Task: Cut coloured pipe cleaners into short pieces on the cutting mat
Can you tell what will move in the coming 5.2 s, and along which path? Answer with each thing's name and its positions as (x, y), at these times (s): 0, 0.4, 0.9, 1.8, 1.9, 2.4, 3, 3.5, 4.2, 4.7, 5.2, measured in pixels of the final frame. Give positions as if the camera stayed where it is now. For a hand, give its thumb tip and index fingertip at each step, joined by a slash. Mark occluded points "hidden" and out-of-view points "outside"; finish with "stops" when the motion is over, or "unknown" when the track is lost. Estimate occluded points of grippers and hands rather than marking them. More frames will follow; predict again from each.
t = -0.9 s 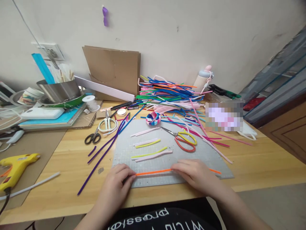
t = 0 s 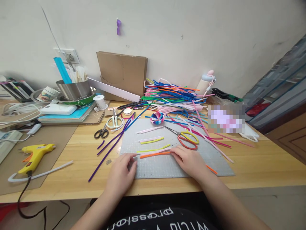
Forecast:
orange pipe cleaner: (174, 153) (174, 154) (174, 154) (173, 159) (177, 147) (186, 110) (193, 113) hidden hidden hidden hidden
long magenta pipe cleaner: (212, 141) (212, 141) (212, 141) (212, 141) (212, 141) hidden hidden (213, 129) (213, 124) (188, 155) (176, 174)
loose bunch of pink and blue pipe cleaners: (195, 127) (195, 127) (195, 127) (195, 127) (195, 127) (195, 127) (193, 126) (196, 119) stops
left hand: (135, 162)/(137, 157) (136, 162)/(138, 161) (136, 162)/(138, 162) (135, 162)/(137, 160) (135, 162)/(138, 158) (161, 174)/(167, 172) (150, 172)/(154, 175) (151, 172)/(154, 175) (151, 173)/(154, 176) (149, 169)/(152, 157) (136, 177)/(138, 177)
right hand: (174, 153)/(170, 153) (173, 154)/(170, 155) (173, 154)/(170, 155) (176, 161)/(171, 161) (185, 150)/(178, 147) (182, 111)/(181, 111) (187, 126)/(188, 127) (193, 120)/(198, 122) (202, 113)/(204, 116) (178, 150)/(175, 153) (155, 176)/(146, 179)

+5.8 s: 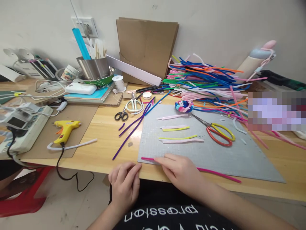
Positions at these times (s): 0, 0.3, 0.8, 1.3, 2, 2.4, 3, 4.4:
long magenta pipe cleaner: (189, 167) (188, 167) (187, 163) (186, 162) (184, 163) (182, 161) (179, 163) (182, 162)
left hand: (135, 173)/(140, 166) (135, 173)/(140, 162) (140, 169)/(143, 157) stops
right hand: (164, 165)/(153, 162) (164, 164)/(152, 161) (175, 162)/(166, 162) (192, 166)/(179, 164) (189, 167)/(179, 166) (187, 161)/(187, 166) (183, 166)/(186, 171) (182, 164)/(182, 164)

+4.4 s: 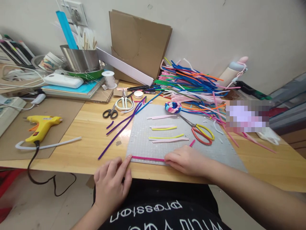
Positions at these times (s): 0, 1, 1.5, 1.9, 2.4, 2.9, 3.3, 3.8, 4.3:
long magenta pipe cleaner: (169, 160) (168, 161) (167, 160) (166, 158) (164, 153) (197, 140) (180, 122) (171, 121) (167, 129)
scissors with red and yellow handles: (196, 129) (196, 129) (196, 129) (196, 129) (196, 129) (196, 129) (196, 127) (200, 133) (196, 143)
left hand: (126, 168)/(130, 156) (126, 169)/(130, 157) (126, 169)/(130, 157) (126, 169)/(130, 157) (126, 167)/(130, 156) (180, 140)/(185, 140) (166, 110)/(168, 120) (158, 104)/(161, 112) (164, 109)/(168, 117)
right hand: (168, 162)/(168, 163) (171, 162)/(167, 165) (168, 161)/(170, 164) (168, 158)/(169, 163) (163, 161)/(163, 164) (202, 138)/(201, 142) (196, 120)/(195, 121) (206, 133)/(208, 132) (219, 129)/(199, 151)

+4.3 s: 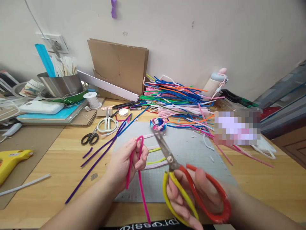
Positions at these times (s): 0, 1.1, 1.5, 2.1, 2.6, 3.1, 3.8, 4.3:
long magenta pipe cleaner: (140, 166) (146, 177) (146, 172) (177, 139) (179, 135) (169, 161) (147, 198) (133, 204)
short magenta pipe cleaner piece: hidden hidden (142, 157) (136, 137) (149, 146) (147, 149) stops
scissors with red and yellow handles: (179, 174) (172, 176) (172, 161) (190, 140) (190, 137) (178, 150) (190, 151) (190, 153)
left hand: (138, 139)/(141, 150) (155, 156)/(151, 160) (144, 142)/(144, 146) (140, 138)/(139, 141) (150, 148)/(153, 142) (151, 155)/(157, 154) (119, 196)/(124, 197) (117, 203)/(119, 208)
right hand: (194, 167)/(174, 197) (176, 169)/(165, 194) (163, 176)/(163, 170) (174, 150)/(178, 145) (178, 142)/(181, 139) (175, 163)/(172, 160) (195, 154)/(192, 153) (135, 206)/(131, 208)

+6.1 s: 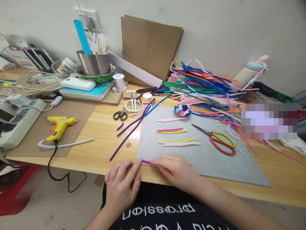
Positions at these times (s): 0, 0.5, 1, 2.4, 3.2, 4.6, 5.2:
long magenta pipe cleaner: (165, 164) (164, 164) (167, 163) (168, 164) (168, 165) (183, 167) (168, 163)
left hand: (135, 174)/(140, 161) (134, 174)/(139, 163) (135, 173)/(141, 161) (136, 170)/(140, 159) (136, 171)/(140, 160) (168, 166)/(169, 169) (132, 168)/(136, 164)
right hand: (158, 165)/(151, 166) (159, 165)/(151, 166) (176, 165)/(171, 166) (193, 170)/(192, 176) (191, 170)/(191, 172) (177, 173)/(166, 163) (158, 166)/(149, 162)

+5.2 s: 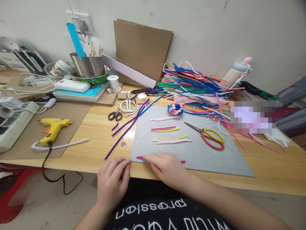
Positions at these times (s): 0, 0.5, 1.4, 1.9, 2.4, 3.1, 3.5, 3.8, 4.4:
left hand: (127, 166)/(130, 162) (126, 168)/(130, 162) (130, 168)/(134, 158) stops
right hand: (151, 163)/(143, 160) (147, 164)/(140, 162) (173, 160)/(168, 161) (182, 163)/(178, 166) (182, 164)/(179, 162) (182, 162)/(181, 166) (182, 164)/(178, 166) (183, 164)/(179, 167) (183, 165)/(183, 169)

